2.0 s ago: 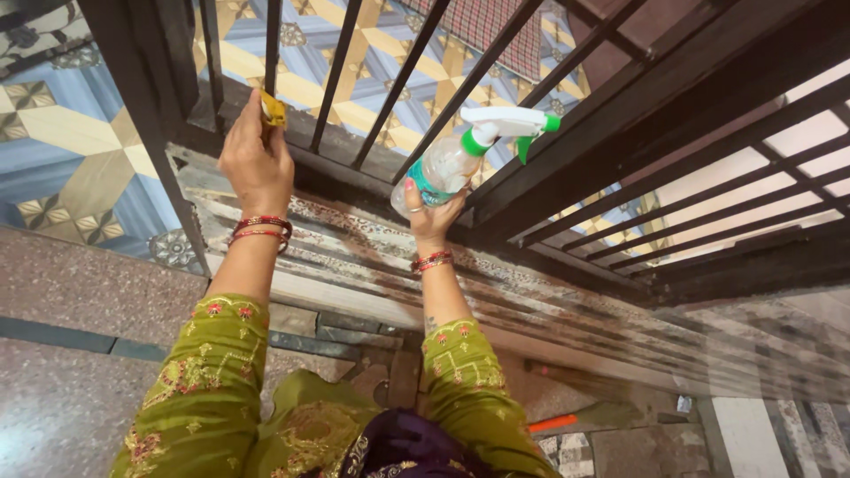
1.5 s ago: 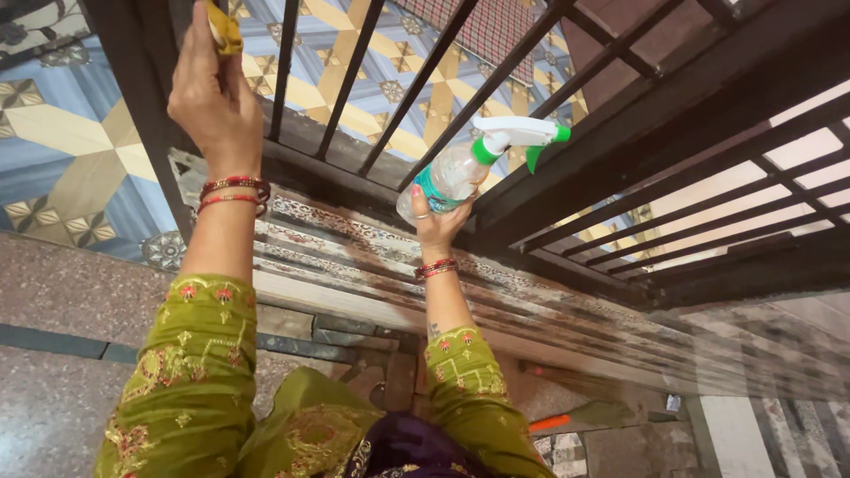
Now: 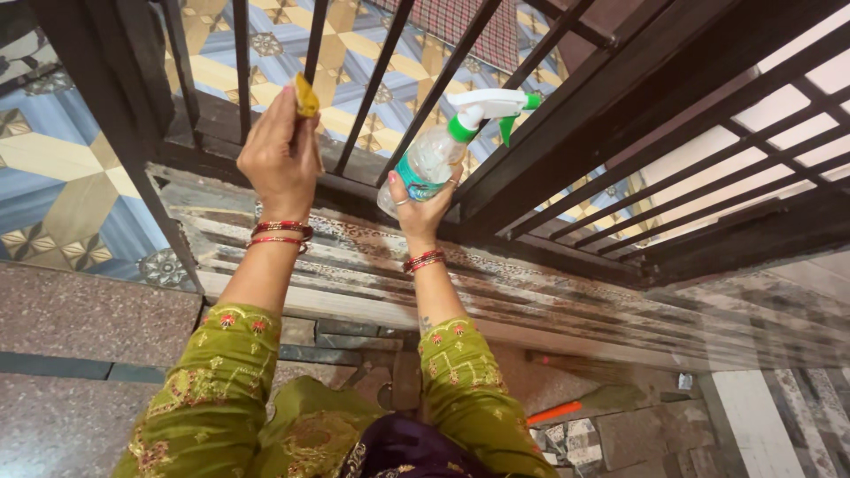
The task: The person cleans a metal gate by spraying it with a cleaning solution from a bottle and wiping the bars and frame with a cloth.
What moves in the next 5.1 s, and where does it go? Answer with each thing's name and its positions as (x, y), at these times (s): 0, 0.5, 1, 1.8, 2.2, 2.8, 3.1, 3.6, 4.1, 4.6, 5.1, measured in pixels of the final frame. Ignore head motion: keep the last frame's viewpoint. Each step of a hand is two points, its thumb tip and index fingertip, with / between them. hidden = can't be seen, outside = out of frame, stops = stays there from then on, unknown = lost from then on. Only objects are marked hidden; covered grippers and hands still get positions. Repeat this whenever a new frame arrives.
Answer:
yellow cloth: (305, 97) (306, 144) (353, 151) (301, 125) (256, 110) (247, 120) (163, 60) (189, 110) (223, 116) (249, 150) (270, 137)
left hand: (312, 117)/(288, 88) (315, 154)/(298, 134) (351, 163)/(344, 143) (303, 140)/(285, 112) (261, 127)/(240, 96) (248, 133)/(230, 107) (179, 94)/(141, 51) (198, 125)/(174, 100) (224, 137)/(223, 115) (258, 169)/(247, 159) (284, 163)/(281, 151)

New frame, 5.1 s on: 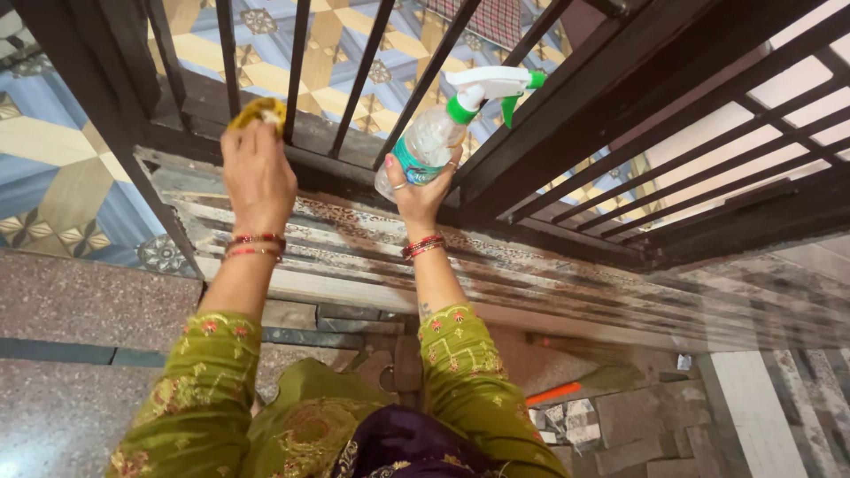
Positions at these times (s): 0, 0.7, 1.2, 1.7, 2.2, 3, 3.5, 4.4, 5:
clear spray bottle with green and white trigger: (433, 138) (434, 134) (460, 169) (487, 171) (486, 164) (514, 195) (540, 200) (510, 208) (481, 190)
yellow cloth: (260, 114) (312, 126) (361, 146) (370, 167) (400, 164) (443, 146) (476, 164) (467, 183) (472, 151)
left hand: (276, 142)/(272, 129) (319, 160)/(323, 136) (361, 174)/(366, 145) (379, 188)/(381, 171) (404, 190)/(410, 164) (444, 172)/(441, 138) (478, 186)/(477, 154) (474, 196)/(457, 173) (478, 248)/(466, 171)
right hand: (389, 160)/(454, 131) (389, 157)/(451, 130) (414, 180)/(448, 152) (445, 184)/(493, 163) (444, 184)/(471, 166) (471, 209)/(503, 185) (494, 212)/(527, 189) (478, 236)/(497, 202) (507, 192)/(512, 165)

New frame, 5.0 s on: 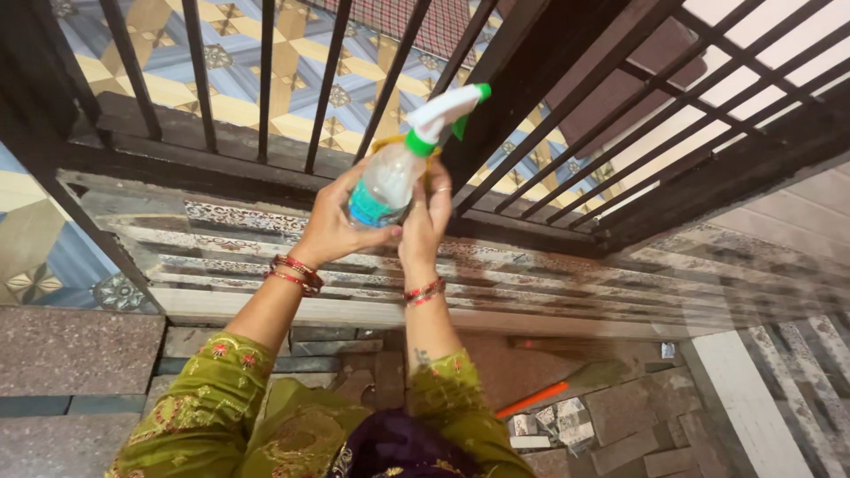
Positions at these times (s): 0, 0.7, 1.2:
clear spray bottle with green and white trigger: (394, 175) (246, 126) (243, 135)
yellow cloth: (388, 142) (384, 177) (342, 170)
left hand: (398, 232)/(379, 159) (279, 163)/(229, 124) (273, 167)/(221, 130)
right hand: (425, 178)/(429, 153) (384, 189)/(390, 159) (353, 189)/(342, 153)

